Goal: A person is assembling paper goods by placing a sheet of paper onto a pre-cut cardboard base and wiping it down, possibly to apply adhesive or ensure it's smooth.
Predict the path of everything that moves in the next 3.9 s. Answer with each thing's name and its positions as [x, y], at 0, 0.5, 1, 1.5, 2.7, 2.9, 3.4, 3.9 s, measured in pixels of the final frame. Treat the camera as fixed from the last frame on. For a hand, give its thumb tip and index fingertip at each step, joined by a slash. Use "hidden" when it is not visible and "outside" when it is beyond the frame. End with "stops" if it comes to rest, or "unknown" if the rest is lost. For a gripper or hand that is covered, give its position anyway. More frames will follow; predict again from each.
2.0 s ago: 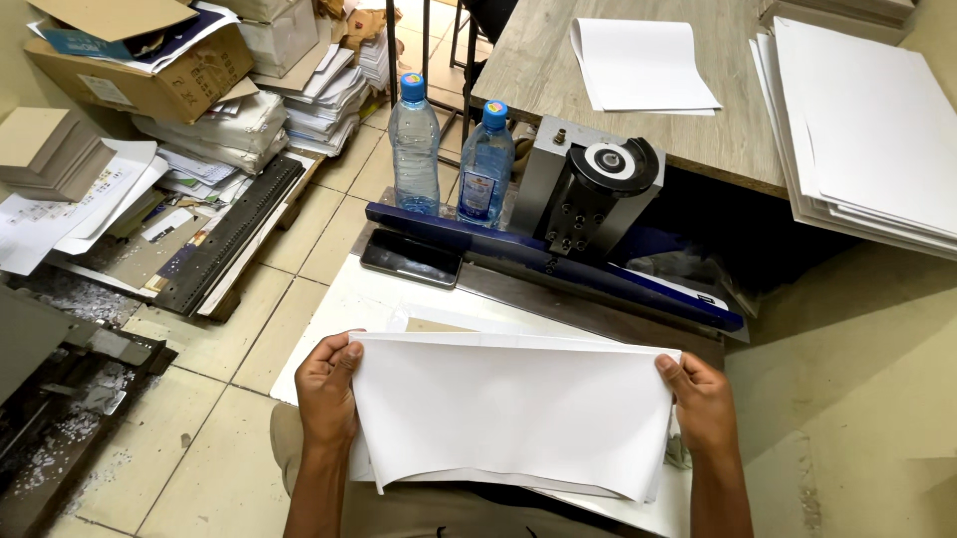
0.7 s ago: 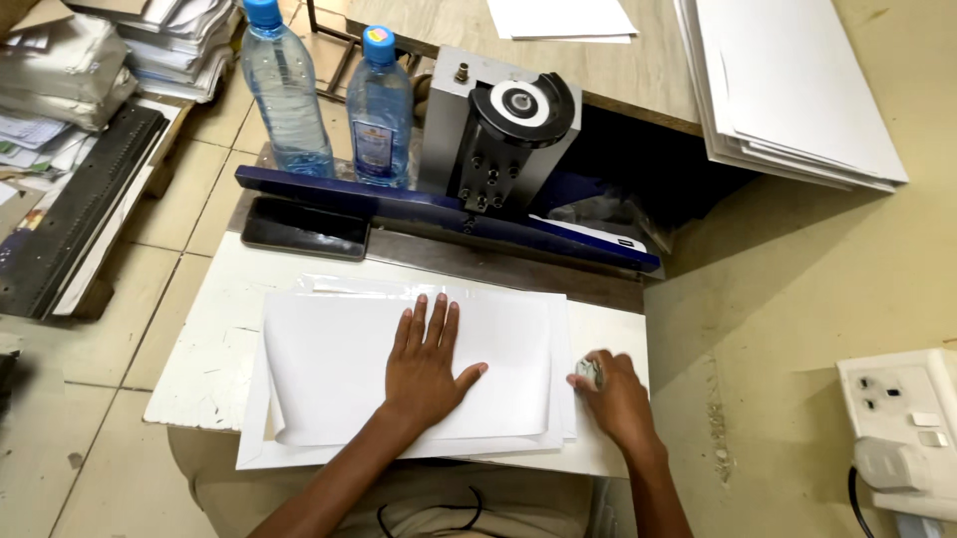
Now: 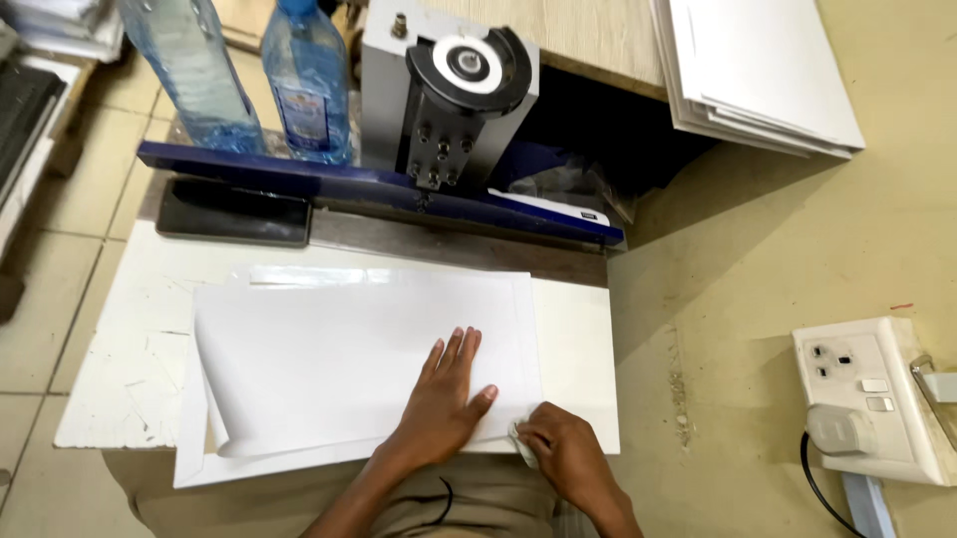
white paper sheet: [363, 366] [380, 370] [355, 363] [357, 354] [371, 353] [375, 354] [379, 348] [388, 352]
small crumpled wiping cloth: [523, 439] [388, 428] [402, 394] [179, 458] [381, 309] [366, 368] hidden hidden
left hand: [486, 386]/[470, 328] [321, 323]/[365, 326] [303, 437]/[211, 404] [384, 438]/[340, 396] [404, 432]/[351, 370] [379, 454]/[298, 370] [375, 452]/[302, 359] [374, 455]/[305, 360]
right hand: [520, 429]/[518, 431] [375, 444]/[379, 451] [387, 389]/[384, 392] [173, 430]/[162, 450] [384, 326]/[374, 304] [365, 376]/[357, 366] [364, 347]/[368, 355] [374, 356]/[366, 367]

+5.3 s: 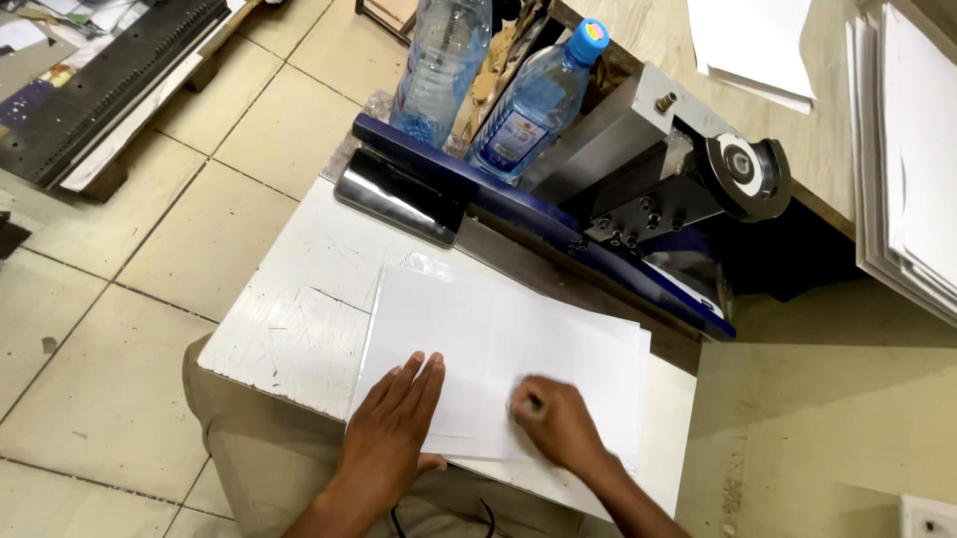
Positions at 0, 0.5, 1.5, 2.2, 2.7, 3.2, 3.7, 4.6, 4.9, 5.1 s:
white paper sheet: [501, 371] [499, 373] [501, 372] [495, 374] [504, 375] [498, 379] [490, 387] [506, 376] stops
small crumpled wiping cloth: [519, 405] [513, 430] [550, 422] [549, 440] [493, 315] hidden hidden [380, 453] hidden hidden
left hand: [443, 470]/[440, 367] [443, 467]/[440, 367] [519, 480]/[515, 390] [514, 465]/[503, 389] [496, 454]/[480, 387] [477, 465]/[459, 398] [476, 472]/[458, 400] [454, 310]/[452, 318] [453, 303]/[458, 314] [460, 309]/[459, 322]
right hand: [518, 402]/[520, 412] [521, 423]/[529, 441] [551, 423]/[552, 432] [549, 435]/[553, 450] [487, 319]/[486, 315] [375, 313]/[372, 324] [354, 370]/[342, 375] [375, 466]/[372, 473] [399, 433]/[400, 440] [400, 429]/[396, 427]

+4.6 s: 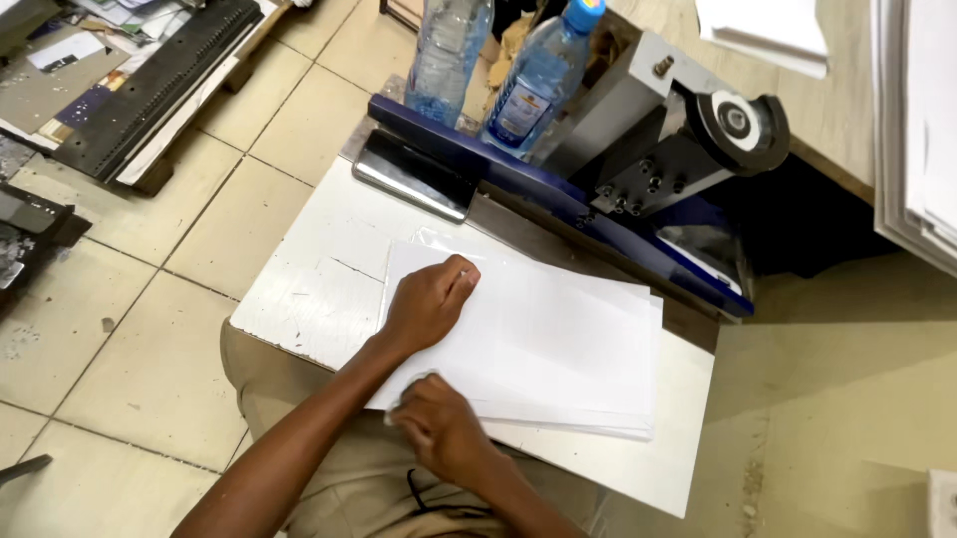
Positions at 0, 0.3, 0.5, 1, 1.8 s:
small crumpled wiping cloth: [401, 407] hidden hidden hidden [650, 298]
left hand: [470, 274]/[468, 284] [468, 266]/[474, 280] [475, 272]/[475, 287] [481, 282]/[479, 285] [491, 294]/[483, 286]
right hand: [396, 419]/[393, 424] [419, 389]/[420, 396] [420, 386]/[416, 385] [542, 389]/[540, 392] [644, 294]/[643, 291]

